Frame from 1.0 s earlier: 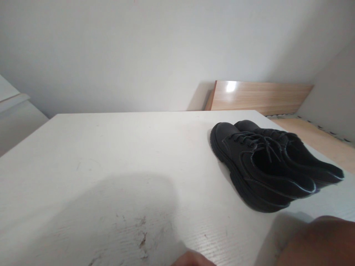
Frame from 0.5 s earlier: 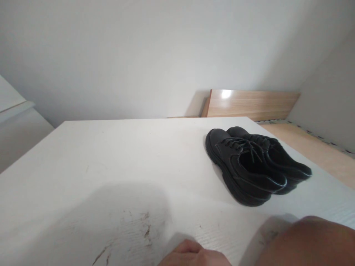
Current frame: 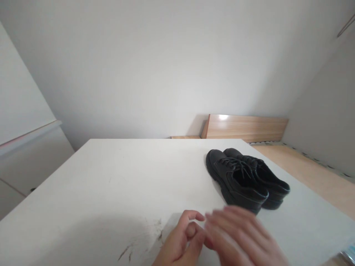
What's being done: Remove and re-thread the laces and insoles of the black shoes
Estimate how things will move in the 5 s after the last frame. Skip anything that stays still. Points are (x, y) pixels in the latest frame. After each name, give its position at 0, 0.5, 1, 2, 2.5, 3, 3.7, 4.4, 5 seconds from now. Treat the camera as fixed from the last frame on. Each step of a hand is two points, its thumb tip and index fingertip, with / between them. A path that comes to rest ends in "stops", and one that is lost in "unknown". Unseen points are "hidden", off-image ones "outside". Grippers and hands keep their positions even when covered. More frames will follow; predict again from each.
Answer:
black leather shoe: (234, 183) (225, 184) (168, 216) (171, 220) stops
black shoelace: (236, 166) (236, 166) (171, 211) (177, 202) (185, 211) (172, 203) (174, 202) (171, 205) (170, 204)
left hand: (204, 230)/(205, 223) (202, 238)/(203, 225) (177, 215)/(189, 212) (167, 206)/(171, 205) (167, 212)/(173, 216) (161, 200)/(158, 207) (158, 199)/(157, 207) (160, 199)/(150, 202) (162, 203)/(156, 211)
right hand: (212, 254)/(198, 238) (225, 200)/(227, 213) (137, 262)/outside (185, 211)/(179, 209) (206, 231)/(199, 244) (184, 196)/(184, 199) (191, 196)/(194, 192) (194, 213)/(195, 208) (178, 196)/(181, 197)

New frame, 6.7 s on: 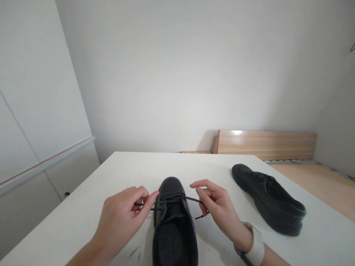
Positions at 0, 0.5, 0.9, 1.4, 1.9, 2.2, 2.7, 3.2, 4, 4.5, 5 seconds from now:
black shoelace: (174, 200) (172, 201) (175, 202) (175, 201) (175, 199) (174, 197) (174, 195) (175, 196) (175, 190) (177, 177) (153, 143)
left hand: (155, 195)/(145, 208) (138, 189)/(144, 205) (166, 200)/(165, 202) (164, 199)/(163, 203) (158, 198)/(158, 193) (158, 197)/(160, 185) (138, 183)/(144, 172) (147, 191)/(161, 197) (160, 191)/(158, 194) (143, 184)/(140, 193) (75, 136)/(62, 156)
right hand: (195, 187)/(188, 189) (186, 196)/(186, 200) (187, 193)/(188, 194) (189, 193)/(190, 190) (192, 190)/(192, 185) (189, 200)/(186, 190) (213, 174)/(209, 171) (209, 177)/(197, 179) (192, 188)/(193, 189) (216, 166)/(215, 171) (237, 148)/(235, 153)

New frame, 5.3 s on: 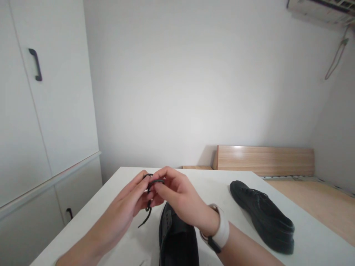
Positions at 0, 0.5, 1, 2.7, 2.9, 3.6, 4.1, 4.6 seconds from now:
black leather shoe: (177, 238) (177, 238) (175, 238) (122, 185) (114, 186) (118, 192) (116, 192) (118, 189)
black leather shoe: (264, 216) (264, 216) (264, 216) (264, 216) (264, 216) (264, 216) (251, 212) (188, 229)
black shoelace: (150, 191) (107, 234) (90, 243) stops
black shoelace: (257, 196) (257, 196) (257, 196) (257, 196) (257, 196) (254, 196) (251, 195) (191, 209)
left hand: (152, 175)/(153, 183) (119, 218)/(113, 227) outside/(169, 236) (123, 194)/(110, 190) (118, 187)/(106, 187) (104, 188)/(100, 176) (116, 196)/(112, 191) (117, 193)/(114, 185)
right hand: (154, 184)/(154, 180) (182, 259)/outside outside (190, 212)/(186, 214) (207, 199)/(203, 203) (236, 199)/(235, 195) (253, 215)/(256, 214) (188, 245)/outside

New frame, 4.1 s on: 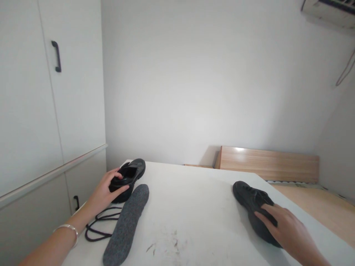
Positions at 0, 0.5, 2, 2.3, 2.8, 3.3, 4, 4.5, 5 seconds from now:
black leather shoe: (256, 210) (198, 217) (202, 216) stops
black shoelace: (257, 194) (200, 200) (194, 199) (196, 201) (197, 198) (199, 202) (198, 200) (193, 199) (194, 198)
left hand: (127, 183)/(122, 179) (128, 182)/(125, 174) (187, 193)/(184, 198) (189, 203)/(190, 207) (192, 194)/(190, 196) (187, 189)/(188, 200) (190, 192)/(187, 196) (184, 190)/(182, 197) (185, 196)/(185, 198)
right hand: (259, 213)/(261, 212) (198, 231)/(202, 251) (200, 199)/(202, 204) (202, 201)/(204, 205) (204, 198)/(205, 204) (221, 183)/(212, 187) (210, 189)/(212, 197) (206, 193)/(206, 198) (202, 192)/(203, 197)

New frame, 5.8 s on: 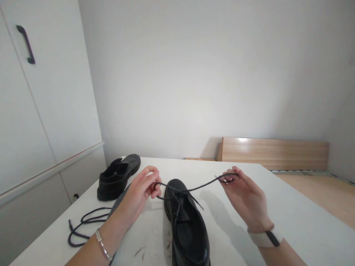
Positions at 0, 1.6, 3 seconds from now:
black shoelace: (186, 191) (186, 146) (165, 155)
left hand: (161, 171)/(158, 178) (172, 164)/(167, 170) (167, 172)/(175, 181)
right hand: (239, 170)/(237, 171) (203, 125)/(202, 131) (185, 74)/(182, 75)

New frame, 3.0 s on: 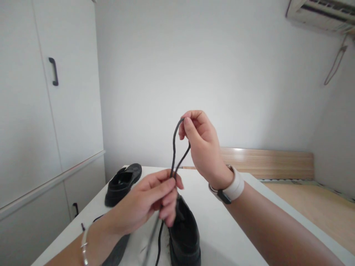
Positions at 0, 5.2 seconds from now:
black shoelace: (175, 168) (143, 211)
left hand: (176, 178)/(179, 184) outside
right hand: (186, 120)/(184, 122) outside

